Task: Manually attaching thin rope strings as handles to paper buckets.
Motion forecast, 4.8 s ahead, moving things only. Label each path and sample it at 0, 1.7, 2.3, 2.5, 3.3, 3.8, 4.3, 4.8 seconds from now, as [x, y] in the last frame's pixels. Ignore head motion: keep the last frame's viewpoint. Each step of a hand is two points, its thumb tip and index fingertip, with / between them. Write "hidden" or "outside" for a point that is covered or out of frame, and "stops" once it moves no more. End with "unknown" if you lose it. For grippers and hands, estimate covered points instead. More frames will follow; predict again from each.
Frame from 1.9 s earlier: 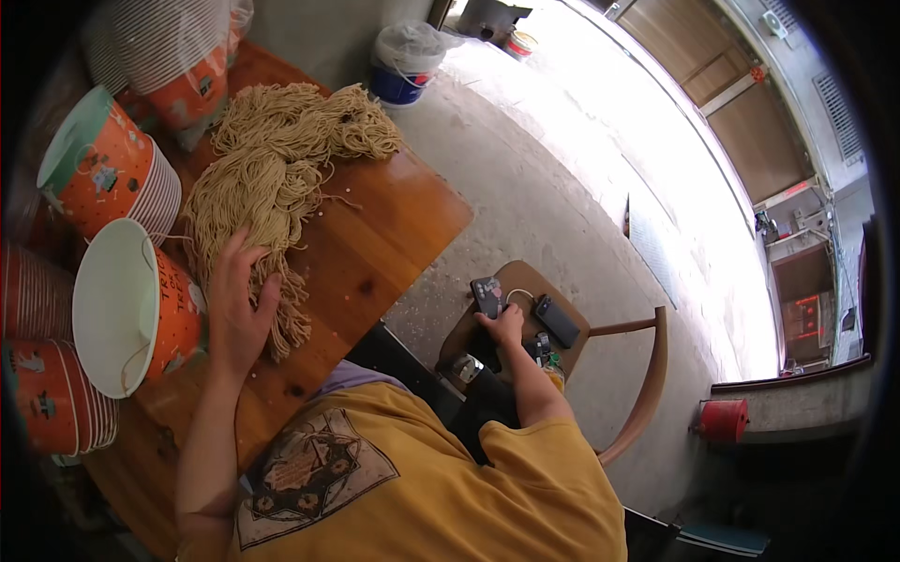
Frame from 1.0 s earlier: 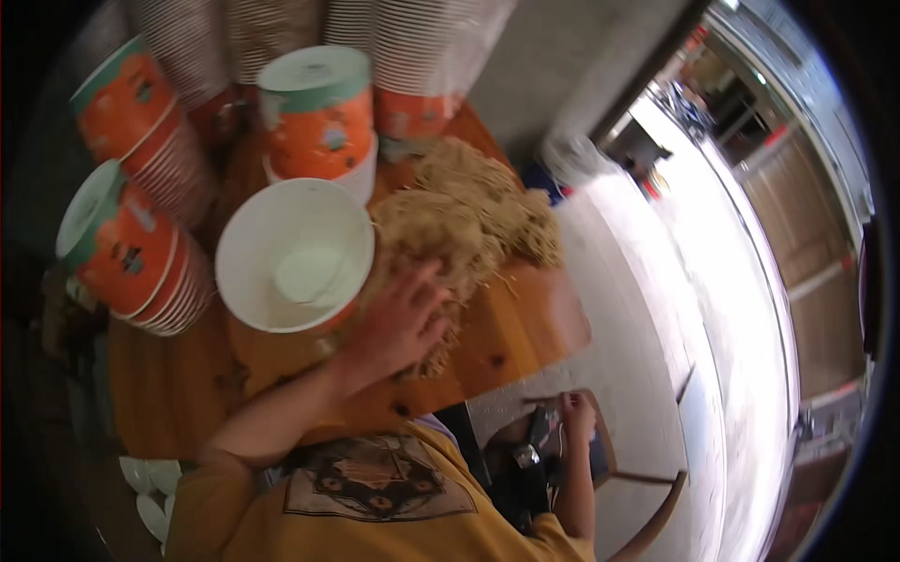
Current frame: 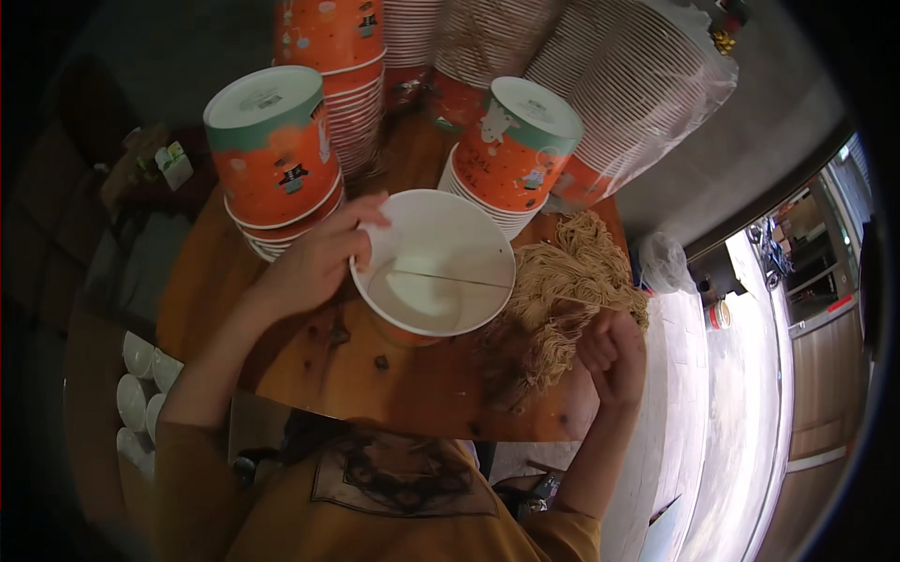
orange paper bucket: [432, 266] [423, 266] [425, 258] stops
thin tan rope string: [499, 285] [467, 286] [466, 280] [471, 287] [470, 284] [465, 275] [454, 268] [452, 256]
left hand: [348, 259]/[349, 266] [486, 332]/[477, 311] [431, 343]/[439, 316] [450, 338]/[464, 307] [456, 335]/[472, 298] [469, 307]/[460, 300] [495, 288]/[492, 287] [502, 300]/[497, 301]
right hand: [622, 312]/[604, 329] [533, 303]/[534, 301] [507, 332]/[513, 332] [494, 332]/[504, 330] [478, 320]/[494, 318] [480, 320]/[492, 314] [497, 318]/[503, 312] [518, 288]/[514, 276]

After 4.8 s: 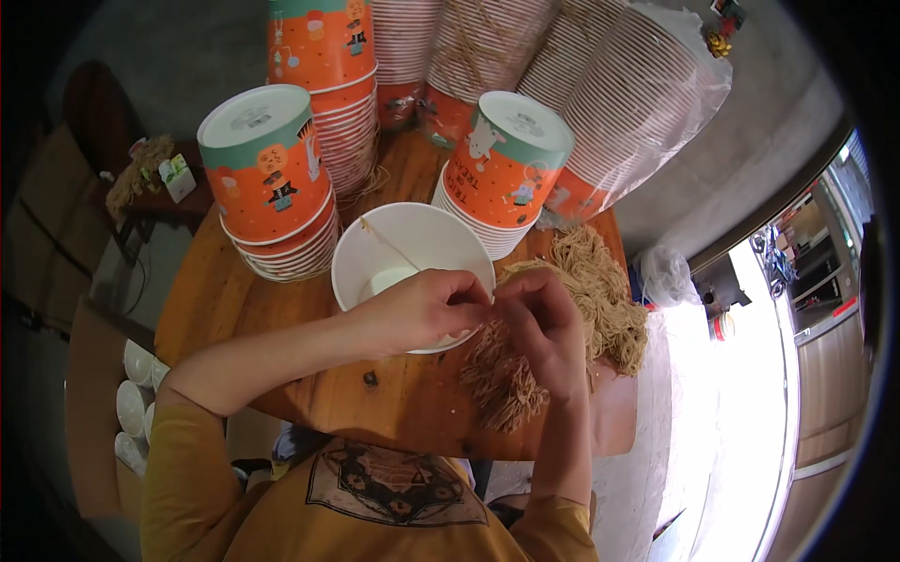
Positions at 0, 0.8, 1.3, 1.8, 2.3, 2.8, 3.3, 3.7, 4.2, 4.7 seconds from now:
orange paper bucket: [412, 271] [415, 272] [415, 272] [425, 271] [432, 267] stops
thin tan rope string: [426, 275] [427, 267] [425, 266] [444, 262] [433, 268] stops
left hand: [490, 318]/[486, 319] [488, 324]/[487, 325] [476, 323]/[485, 309] [471, 324]/[479, 306] [462, 320]/[474, 296] [462, 323]/[466, 311] [462, 323]/[465, 308] [468, 324]/[464, 303] [473, 327]/[472, 307] [475, 324]/[471, 304]
right hand: [506, 306]/[502, 294] [493, 329]/[503, 324] [490, 338]/[493, 332] [483, 333]/[493, 326] [484, 330]/[493, 329] [480, 331]/[489, 327] [477, 332]/[487, 329] [481, 330]/[491, 328] [487, 327]/[493, 325] [489, 324]/[495, 326]

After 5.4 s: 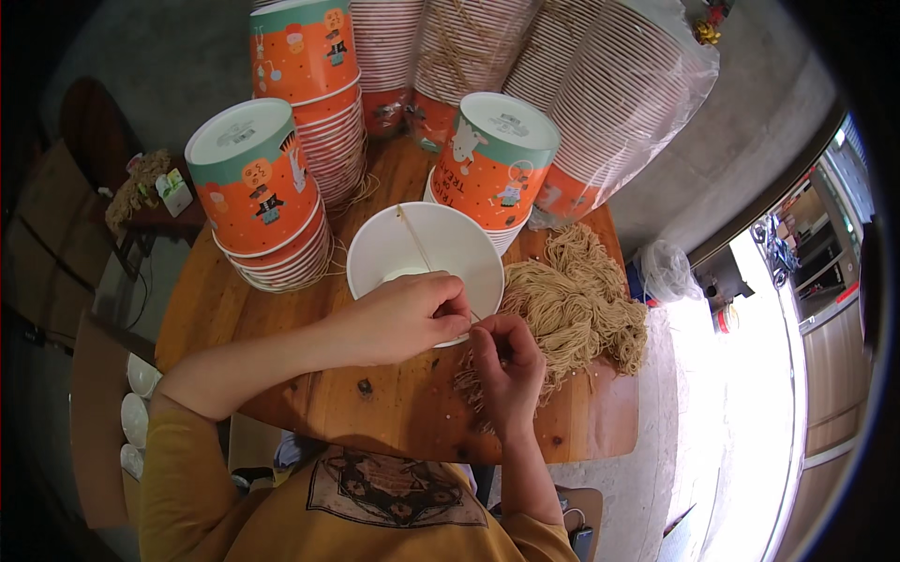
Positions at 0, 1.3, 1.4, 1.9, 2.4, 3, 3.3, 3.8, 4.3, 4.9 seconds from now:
orange paper bucket: [425, 268] [421, 265] [424, 265] [424, 266] [425, 268] [437, 260] [440, 259] stops
thin tan rope string: [432, 270] [453, 264] [456, 264] [445, 264] [444, 265] [445, 250] [444, 244] [455, 266] [453, 257] [456, 256]
left hand: [465, 325]/[457, 317] [480, 325]/[473, 327] [483, 324]/[475, 328] [477, 322]/[484, 322] [471, 335]/[478, 324] [457, 324]/[474, 306] [462, 320]/[466, 310] [454, 319]/[456, 306] [458, 321]/[468, 288] [464, 321]/[469, 284]

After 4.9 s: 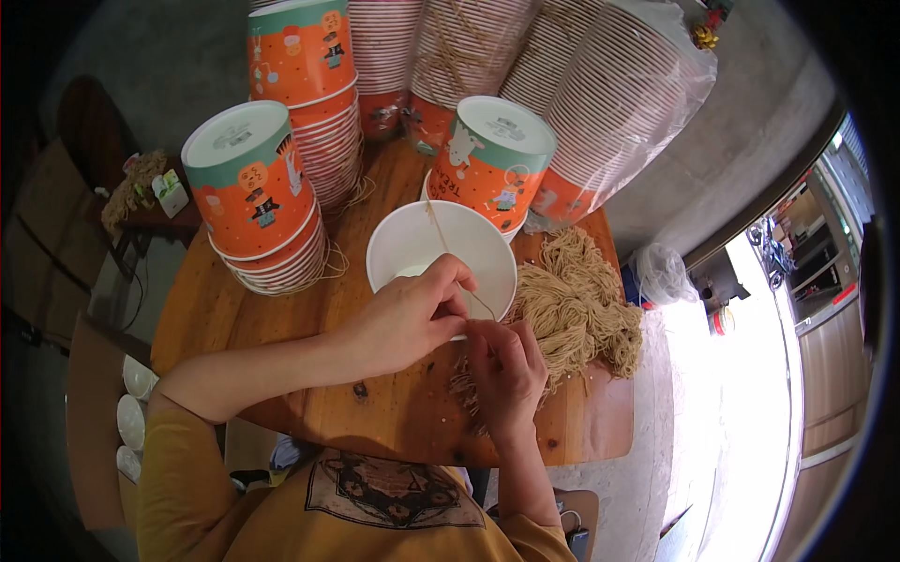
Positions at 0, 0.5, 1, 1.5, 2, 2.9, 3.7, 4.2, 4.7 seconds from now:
orange paper bucket: [440, 264] [443, 265] [441, 267] [441, 267] [440, 265] [436, 290] [432, 287] [296, 367] [287, 91]
thin tan rope string: [451, 260] [460, 265] [466, 270] [466, 271] [475, 268] [454, 273] [451, 275] [379, 265] [314, 256]
left hand: [460, 325]/[465, 288] [456, 328]/[467, 298] [451, 327]/[451, 318] [455, 331]/[451, 320] [445, 317]/[443, 309] [417, 331]/[406, 323] [397, 369]/[400, 355] [248, 356]/[253, 331] unknown
right hand: [476, 337]/[482, 326] [477, 332]/[483, 331] [486, 338]/[491, 334] [470, 345]/[483, 332] [485, 351]/[491, 346] [438, 315]/[447, 311] [440, 301]/[450, 296] [392, 317]/[388, 305] [337, 132]/[330, 150]

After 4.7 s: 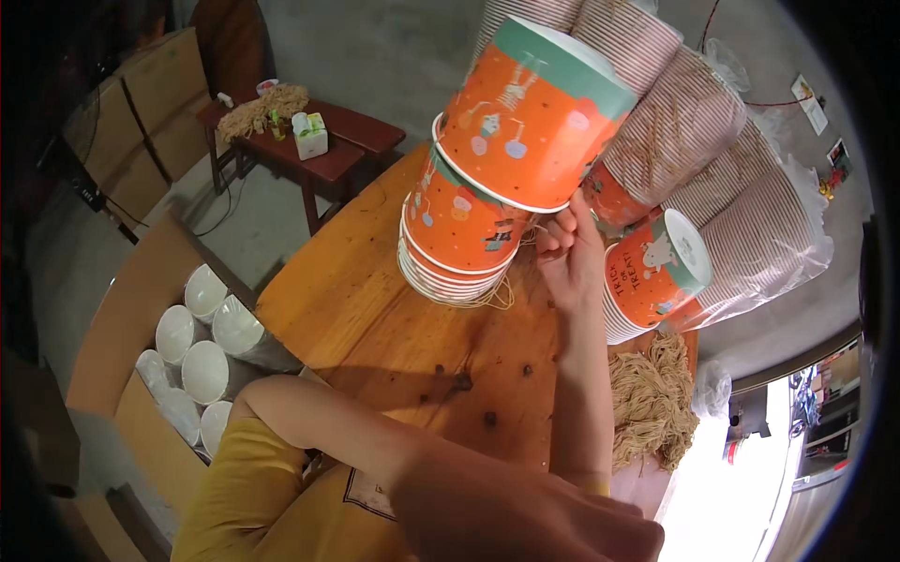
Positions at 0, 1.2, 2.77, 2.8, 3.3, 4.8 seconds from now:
orange paper bucket: [532, 119] [449, 191] stops
thin tan rope string: [506, 288] [492, 276] [480, 301] stops
orange paper bucket: [657, 268] [657, 268] [654, 250] [655, 250] [701, 235] [684, 358]
orange paper bucket: hidden hidden hidden hidden [655, 262] [587, 338]
right hand: [577, 191]/[568, 206] [512, 288]/[499, 288] [686, 261]/[696, 255] [687, 260]/[698, 253] [737, 263]/[748, 256] [668, 422]/[663, 422]

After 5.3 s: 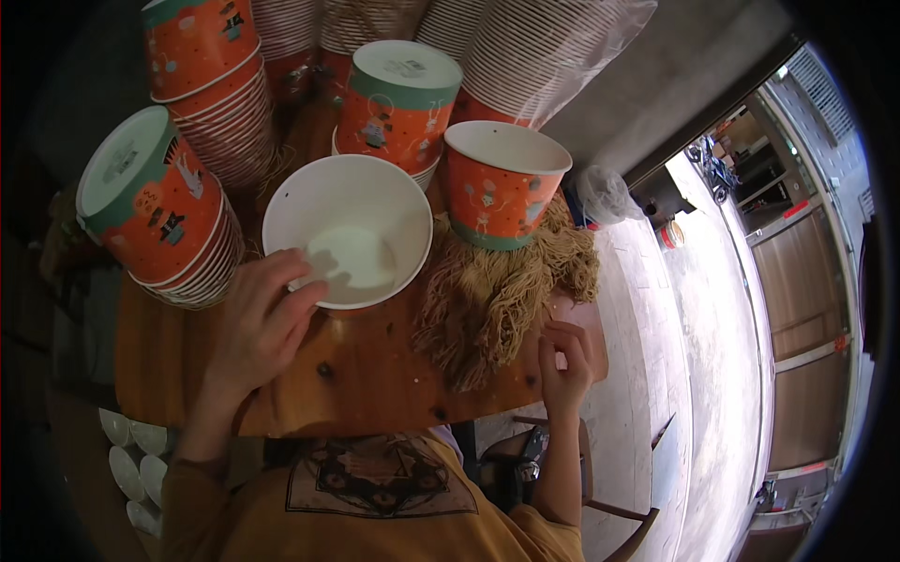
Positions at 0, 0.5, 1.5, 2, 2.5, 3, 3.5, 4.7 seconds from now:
orange paper bucket: [347, 233] [346, 236] [346, 228] [318, 239] [326, 244] [338, 247] [331, 245] [343, 240]
thin tan rope string: [550, 312] [508, 319] [388, 337] [413, 332] [377, 308] [356, 295] [359, 303] [386, 294]
left hand: [303, 305]/[320, 284] [385, 389]/[396, 359] [417, 287]/[403, 249] [316, 280]/[329, 258] [322, 281]/[327, 261] [339, 289]/[340, 272] [355, 300]/[370, 257] [392, 304]/[401, 259]
right hand: [550, 340]/[549, 340] [412, 383]/[404, 368] [409, 350]/[411, 345] [387, 322]/[389, 305] [378, 318]/[381, 307] [380, 318]/[383, 302] [384, 294]/[391, 286] [403, 295]/[412, 291]

